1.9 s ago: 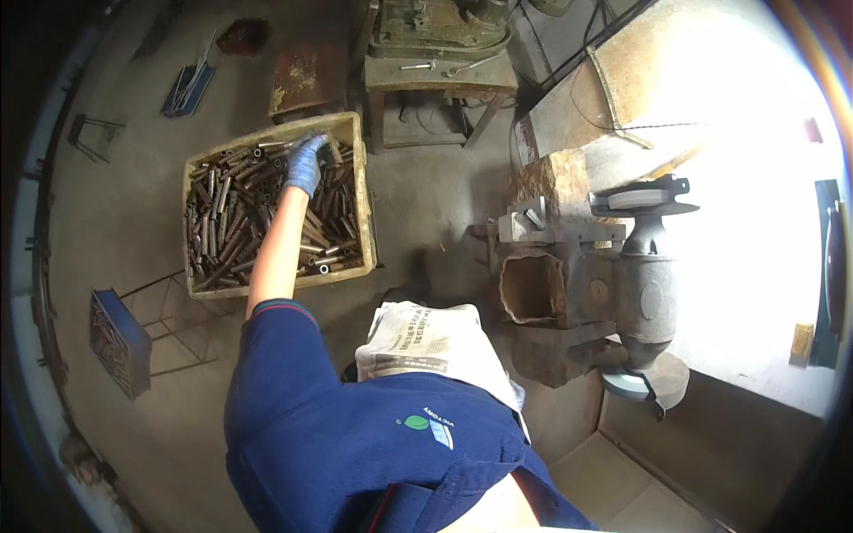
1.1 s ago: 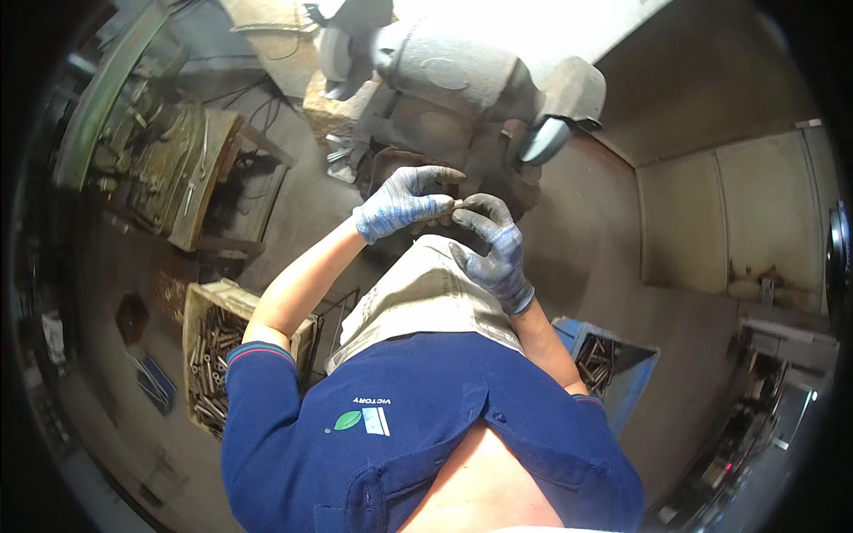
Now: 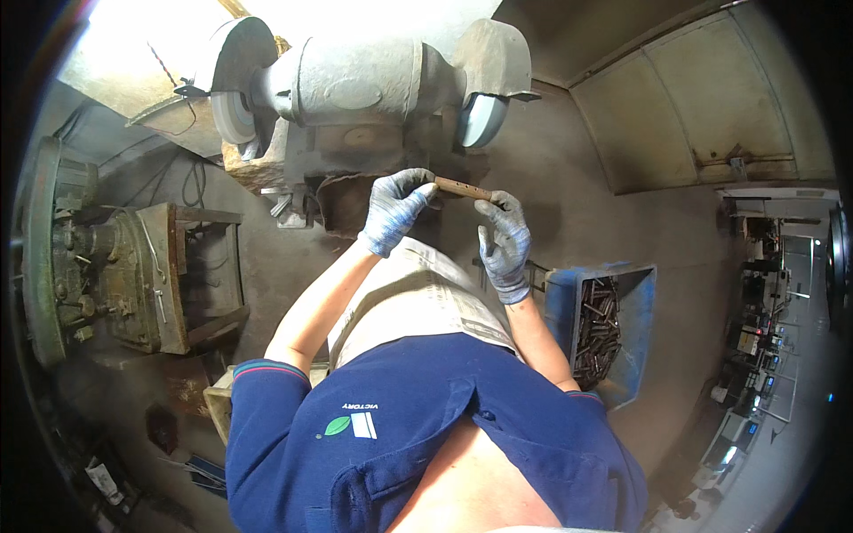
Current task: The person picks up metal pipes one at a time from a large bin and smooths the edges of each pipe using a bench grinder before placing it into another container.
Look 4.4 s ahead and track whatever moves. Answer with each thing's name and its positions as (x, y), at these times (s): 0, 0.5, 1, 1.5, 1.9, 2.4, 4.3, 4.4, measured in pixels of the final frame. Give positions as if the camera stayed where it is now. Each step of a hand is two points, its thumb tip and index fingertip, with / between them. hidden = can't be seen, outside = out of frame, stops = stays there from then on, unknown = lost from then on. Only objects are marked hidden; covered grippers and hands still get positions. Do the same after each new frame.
short rusty metal pipe: (462, 189) (467, 161) (472, 160) (457, 156) (462, 155) (444, 151) (471, 157) (469, 157)
left hand: (435, 189)/(437, 182) (445, 160)/(448, 160) (456, 156)/(459, 155) (437, 153)/(441, 153) (440, 151)/(443, 151) (419, 149)/(422, 150) (452, 153)/(455, 154) (450, 152)/(453, 154)
right hand: (478, 223)/(480, 206) (485, 186)/(486, 172) (497, 173)/(492, 166) (478, 170)/(473, 164) (482, 167)/(475, 168) (464, 170)/(459, 165) (490, 176)/(489, 165) (487, 175)/(487, 164)

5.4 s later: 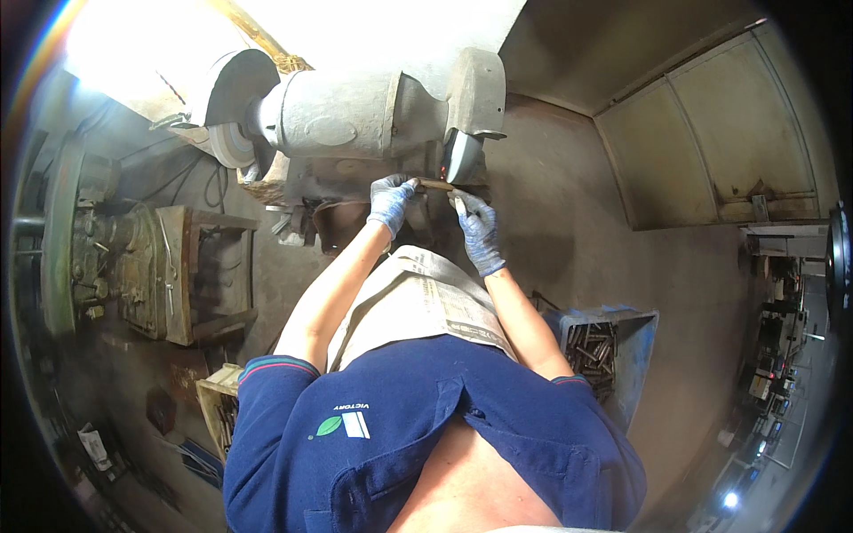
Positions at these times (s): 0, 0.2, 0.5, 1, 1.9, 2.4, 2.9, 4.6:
short rusty metal pipe: (436, 185) (428, 184) (435, 209) (472, 242) hidden hidden hidden hidden
left hand: (419, 180)/(420, 183) (410, 181)/(413, 183) (409, 212)/(410, 205) (425, 241)/(426, 232) (370, 277)/(370, 280) (246, 336)/(252, 331) (260, 348)/(259, 348) (238, 371)/(237, 371)
right hand: (456, 202)/(453, 194) (451, 204)/(446, 194) (451, 241)/(453, 220) (466, 284)/(486, 261) (391, 288)/(391, 286) (359, 274)/(370, 281) (373, 269)/(383, 269) (400, 259)/(404, 262)

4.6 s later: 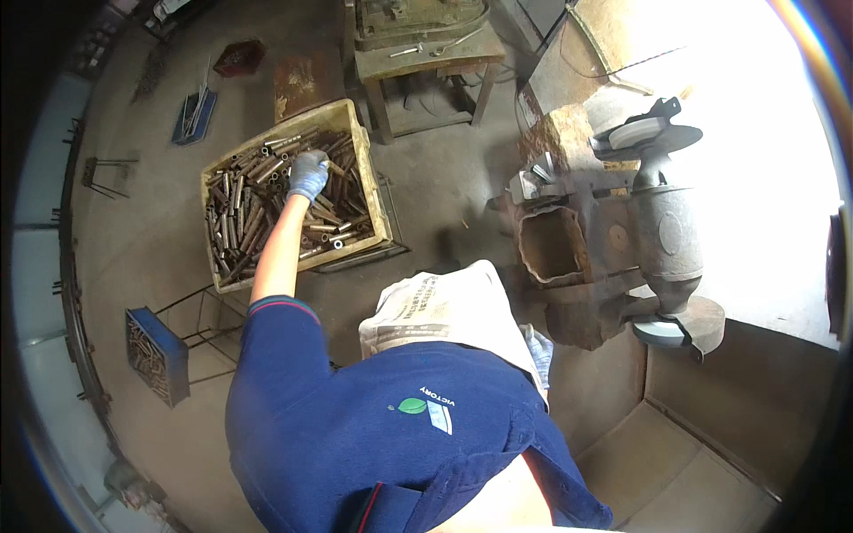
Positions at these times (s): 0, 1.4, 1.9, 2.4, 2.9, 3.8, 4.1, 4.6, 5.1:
short rusty metal pipe: (327, 164) (591, 318) (591, 335) (597, 346) (619, 343) (624, 345) (625, 329) (621, 344) (623, 318)
left hand: (328, 161)/(326, 158) (576, 316)/(597, 312) (583, 331)/(594, 327) (592, 314)/(594, 315) (615, 320)/(616, 321) (625, 329)/(624, 331) (626, 312)/(626, 314) (623, 327)/(622, 329) (625, 301)/(624, 303)
right hand: (526, 328)/(520, 330) (586, 349)/(596, 346) (583, 356)/(593, 351) (586, 372)/(593, 365) (608, 366)/(616, 363) (613, 366)/(618, 360) (616, 349)/(621, 344) (614, 360)/(614, 356) (617, 338)/(618, 332)

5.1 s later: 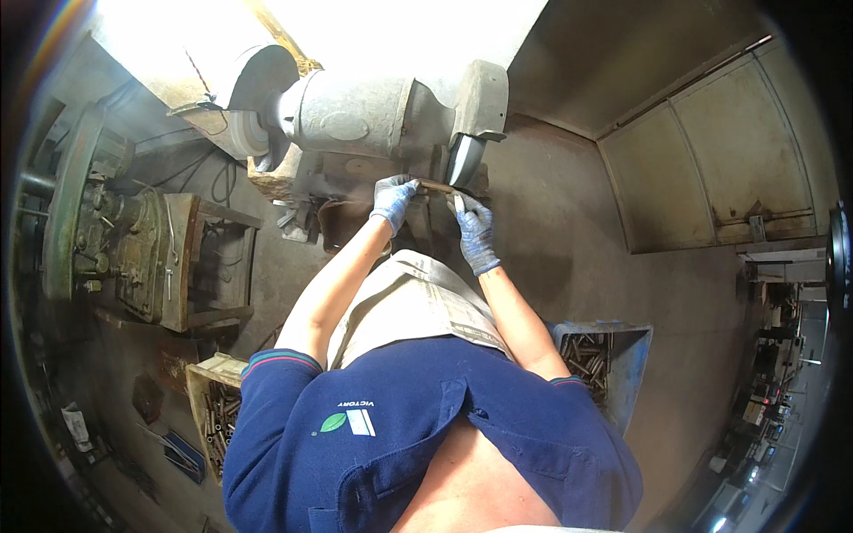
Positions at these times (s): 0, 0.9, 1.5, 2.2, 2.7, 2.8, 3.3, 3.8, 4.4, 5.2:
short rusty metal pipe: (437, 187) (449, 196) (456, 204) (463, 197) (461, 193) (451, 192) (467, 194) (454, 190) (431, 191) (452, 218)
left hand: (419, 180)/(422, 181) (424, 191)/(425, 194) (434, 199)/(435, 198) (441, 193)/(442, 192) (442, 190)/(445, 190) (434, 188)/(436, 186) (448, 190)/(451, 190) (434, 184)/(436, 186) (408, 191)/(410, 188) (419, 223)/(421, 213)
right hand: (455, 199)/(452, 194) (470, 227)/(466, 211) (474, 231)/(472, 217) (483, 216)/(477, 208) (480, 206)/(476, 201) (473, 204)/(468, 199) (486, 210)/(481, 206) (475, 200)/(466, 202) (452, 215)/(450, 202) (465, 255)/(473, 232)

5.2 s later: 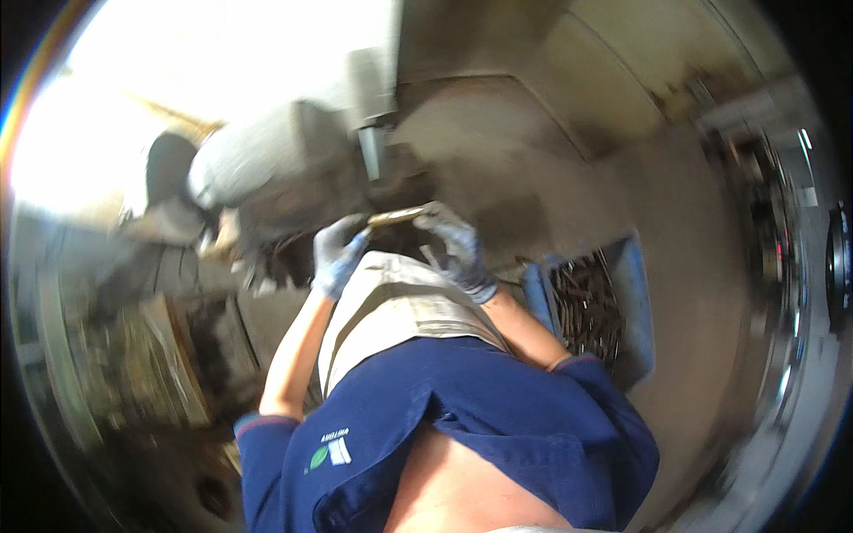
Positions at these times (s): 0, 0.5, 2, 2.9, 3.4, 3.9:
short rusty metal pipe: hidden hidden hidden (271, 456) (303, 321) (345, 277)
left hand: (368, 233)/(366, 222) (377, 287)/(378, 286) (276, 459)/(276, 454) (262, 460)/(261, 458) (295, 298)/(291, 268) (342, 252)/(356, 237)
right hand: (421, 247)/(419, 222) (573, 287)/(586, 283) (362, 323)/(375, 320) (372, 294)/(376, 293) (320, 311)/(307, 309) (367, 270)/(361, 270)

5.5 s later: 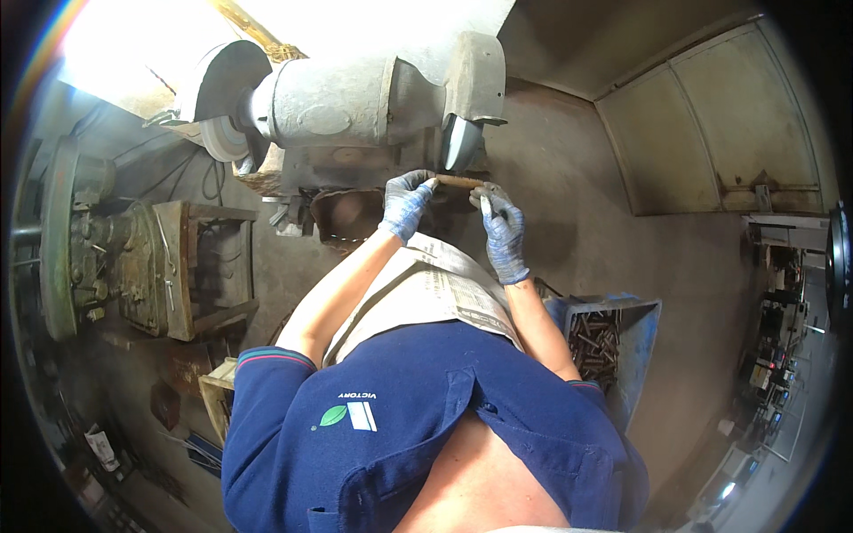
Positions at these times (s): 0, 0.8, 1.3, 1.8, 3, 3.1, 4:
short rusty metal pipe: (458, 181) (438, 172) (455, 175) (430, 175) (455, 182) (460, 179) (465, 176)
left hand: (435, 179)/(439, 177) (418, 169)/(422, 168) (433, 168)/(437, 169) (407, 174)/(411, 172) (431, 180)/(434, 180) (438, 176)/(441, 176) (442, 170)/(444, 172)
right hand: (481, 200)/(476, 193) (463, 189)/(457, 184) (479, 188)/(470, 186) (456, 194)/(448, 187) (474, 205)/(471, 195) (479, 199)/(476, 191) (481, 188)/(476, 184)

